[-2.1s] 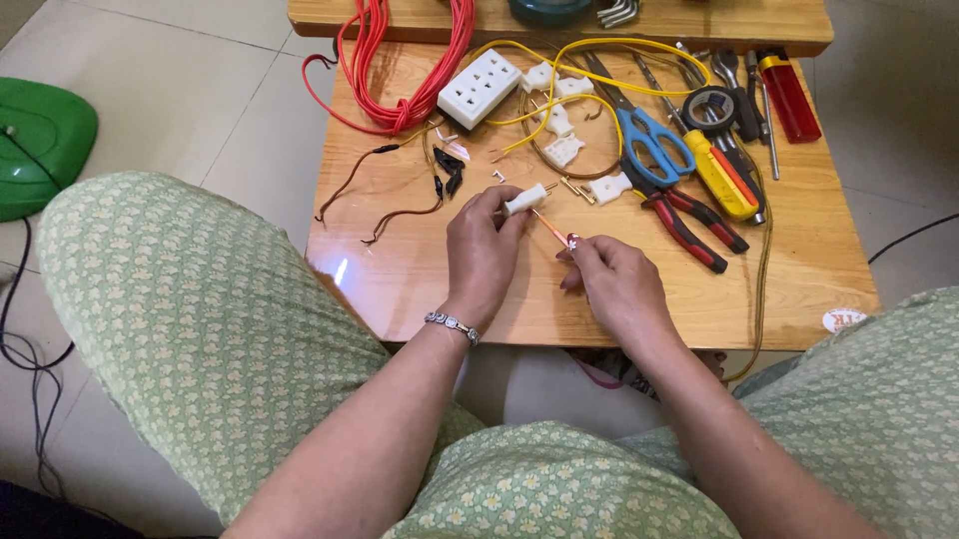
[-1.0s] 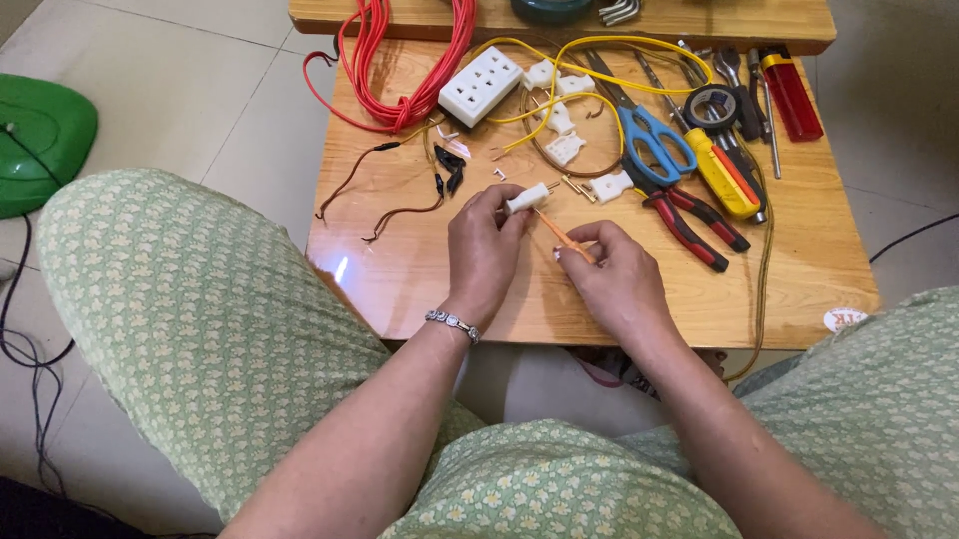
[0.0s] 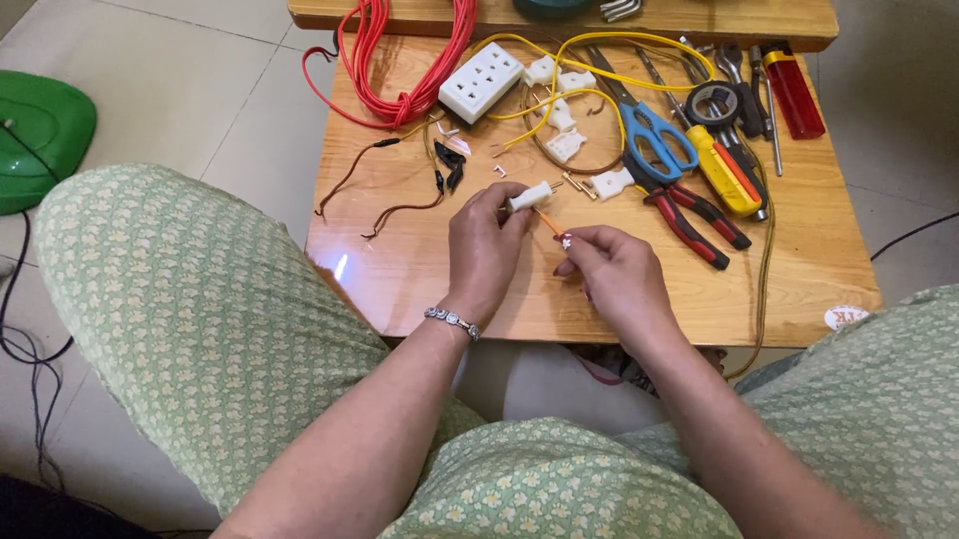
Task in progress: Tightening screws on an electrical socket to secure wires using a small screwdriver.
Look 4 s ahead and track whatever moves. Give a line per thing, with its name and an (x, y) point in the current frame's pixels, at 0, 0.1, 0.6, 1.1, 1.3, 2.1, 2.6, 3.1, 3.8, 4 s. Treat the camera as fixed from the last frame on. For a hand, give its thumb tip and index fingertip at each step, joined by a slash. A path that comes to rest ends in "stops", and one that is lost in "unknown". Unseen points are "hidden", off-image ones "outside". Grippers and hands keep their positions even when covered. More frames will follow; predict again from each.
white two-pin plug: (530, 196) (531, 196) (530, 195) (531, 194) (530, 194) (513, 180) (515, 181) (522, 187) stops
small orange screwdriver: (559, 232) (559, 232) (557, 232) (560, 234) (558, 232) (552, 212) (548, 213) (566, 219) stops
left hand: (526, 216)/(526, 194) (526, 216)/(526, 194) (527, 214)/(525, 194) (528, 216)/(526, 192) (527, 214)/(525, 191) (518, 195)/(506, 184) (520, 199)/(510, 186) (528, 205)/(518, 187) stops
right hand: (572, 247)/(565, 243) (570, 249)/(562, 244) (567, 244)/(560, 243) (568, 239)/(555, 243) (568, 242)/(555, 246) (563, 230)/(556, 221) (557, 227)/(551, 218) (566, 229)/(562, 217) stops

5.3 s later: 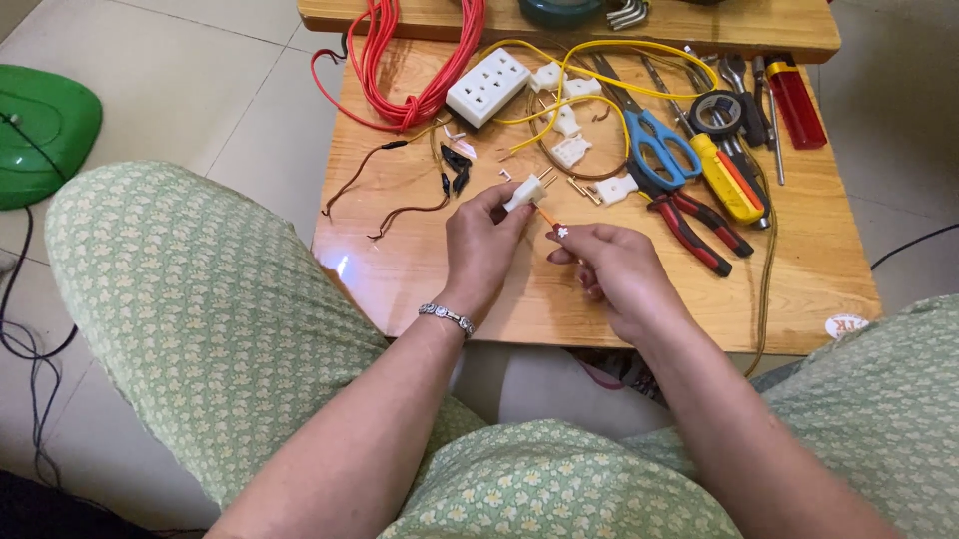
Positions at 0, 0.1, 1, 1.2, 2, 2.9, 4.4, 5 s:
white two-pin plug: (524, 193) (526, 193) (525, 194) (525, 195) (529, 197) (518, 181) (512, 188) (499, 175)
small orange screwdriver: (557, 228) (559, 229) (553, 227) (555, 228) (553, 230) (548, 215) (595, 209) (593, 208)
left hand: (529, 214)/(523, 192) (528, 216)/(522, 191) (529, 215)/(525, 192) (530, 216)/(526, 193) (530, 216)/(528, 193) (526, 200)/(507, 174) (517, 206)/(495, 167) (505, 190)/(488, 165)
right hand: (562, 234)/(560, 240) (559, 232)/(556, 241) (561, 233)/(552, 242) (554, 242)/(553, 240) (563, 243)/(556, 242) (554, 234)/(549, 232) (586, 228)/(596, 209) (586, 230)/(593, 209)

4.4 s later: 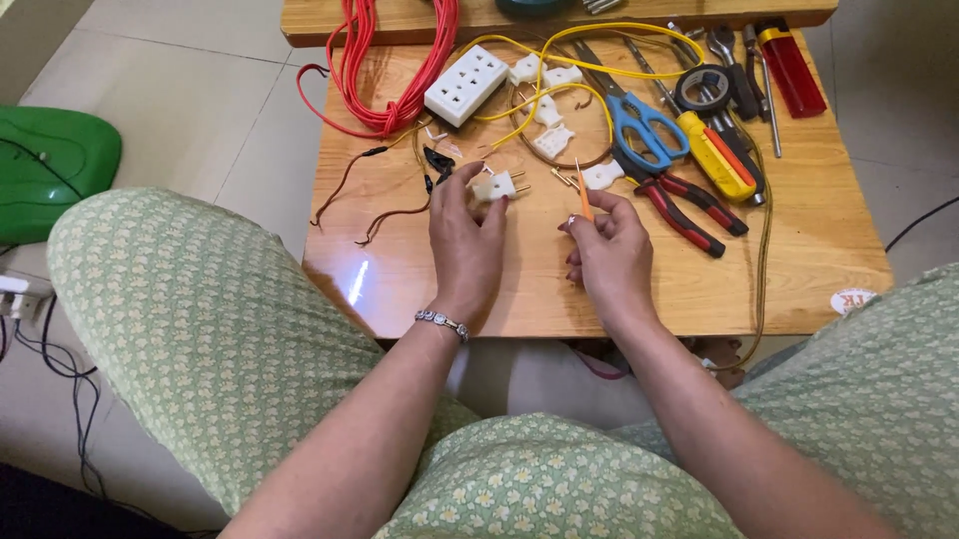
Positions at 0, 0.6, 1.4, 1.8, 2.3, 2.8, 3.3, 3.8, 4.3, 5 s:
white two-pin plug: (496, 187) (485, 175) (469, 143) stops
small orange screwdriver: (584, 202) (583, 201) (579, 206) (583, 205) (586, 204) (586, 202) (589, 204) (586, 207) (611, 208) (614, 222)
white plug base half: (553, 142) (553, 142) (553, 142) (553, 142) (553, 142) (558, 141) (564, 142) (566, 186) (565, 183) (527, 208)
brass plug pin: (560, 177) (560, 177) (560, 177) (560, 177) hidden hidden hidden hidden hidden (547, 223)
brass plug pin: (574, 184) hidden hidden hidden hidden hidden hidden hidden (578, 190) (549, 214)
left hand: (505, 205)/(480, 167) (493, 189)/(475, 166) (498, 186)/(502, 178) (554, 195)/(545, 167) (572, 195)/(561, 154) (560, 171)/(564, 166) (566, 172)/(558, 167) (568, 166)/(560, 160) (562, 208)/(566, 183) (535, 220)/(534, 193)
right hand: (576, 222)/(587, 201) (575, 224)/(583, 202) (573, 228)/(577, 206) (577, 226)/(581, 204) (579, 228)/(582, 208) (579, 228)/(582, 208) (578, 229)/(583, 209) (578, 232)/(583, 210) (608, 225)/(611, 196) (605, 234)/(609, 201)

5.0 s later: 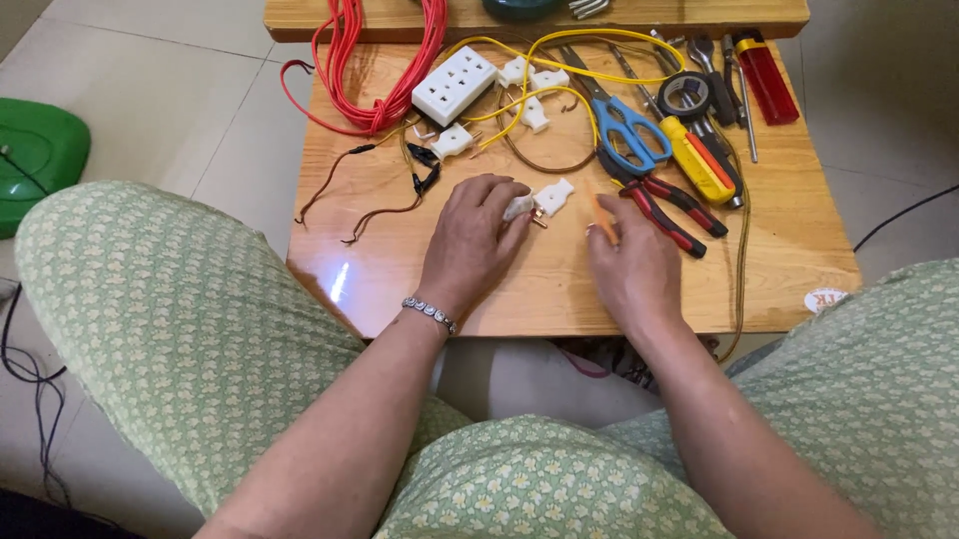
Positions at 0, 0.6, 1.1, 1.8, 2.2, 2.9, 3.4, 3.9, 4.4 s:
small orange screwdriver: (604, 222) (603, 191) (603, 187) (603, 187) (603, 187) (603, 187) (603, 187) hidden hidden
left hand: (526, 219)/(526, 191) (511, 203)/(517, 185) (496, 191)/(501, 177) (500, 198)/(507, 184) (500, 197)/(507, 187) (506, 201)/(513, 191) (506, 204)/(512, 192) (507, 198)/(510, 181) (550, 235)/(523, 185)
right hand: (594, 234)/(599, 201) (611, 210)/(610, 191) (601, 213)/(601, 193) (600, 216)/(595, 199) (601, 214)/(594, 196) (590, 220)/(588, 206) (593, 218)/(588, 207) (571, 225)/(574, 185) (570, 226)/(579, 182)

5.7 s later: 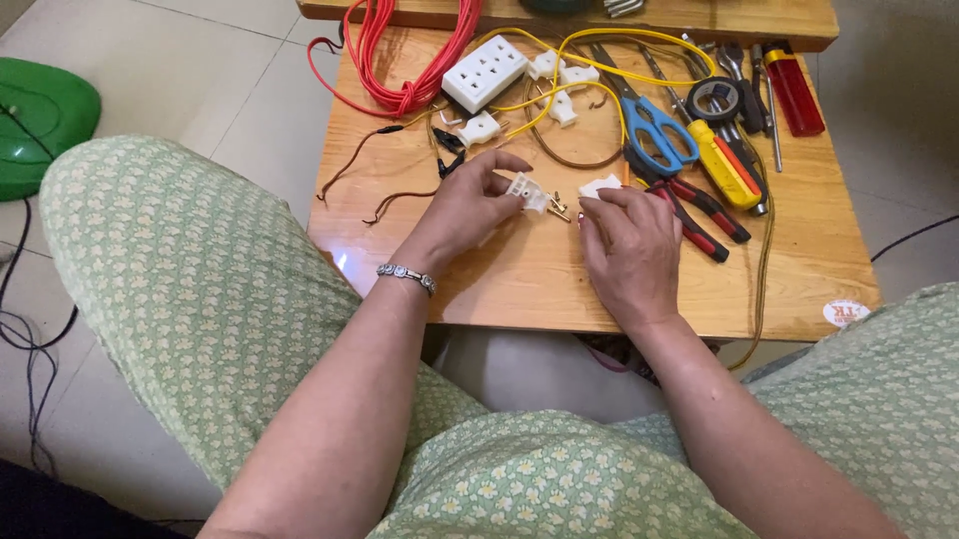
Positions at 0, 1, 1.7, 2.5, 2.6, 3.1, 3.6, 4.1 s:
small orange screwdriver: hidden hidden hidden (621, 206) (619, 202) (574, 197) (573, 206) (573, 206)
brass plug pin: (559, 216) (564, 213) (564, 211) (531, 179) (542, 177) (515, 144) (516, 157) (516, 158)
left hand: (516, 209)/(526, 173) (532, 195)/(540, 164) (550, 205)/(553, 201) (525, 190)/(526, 183) (533, 190)/(534, 181) (513, 153)/(519, 155) stops
right hand: (584, 218)/(581, 204) (573, 222)/(581, 220) (573, 220)/(591, 212) (617, 233)/(631, 214) (617, 230)/(629, 209) (576, 218)/(572, 186) (581, 222)/(574, 197) (580, 223)/(574, 196)

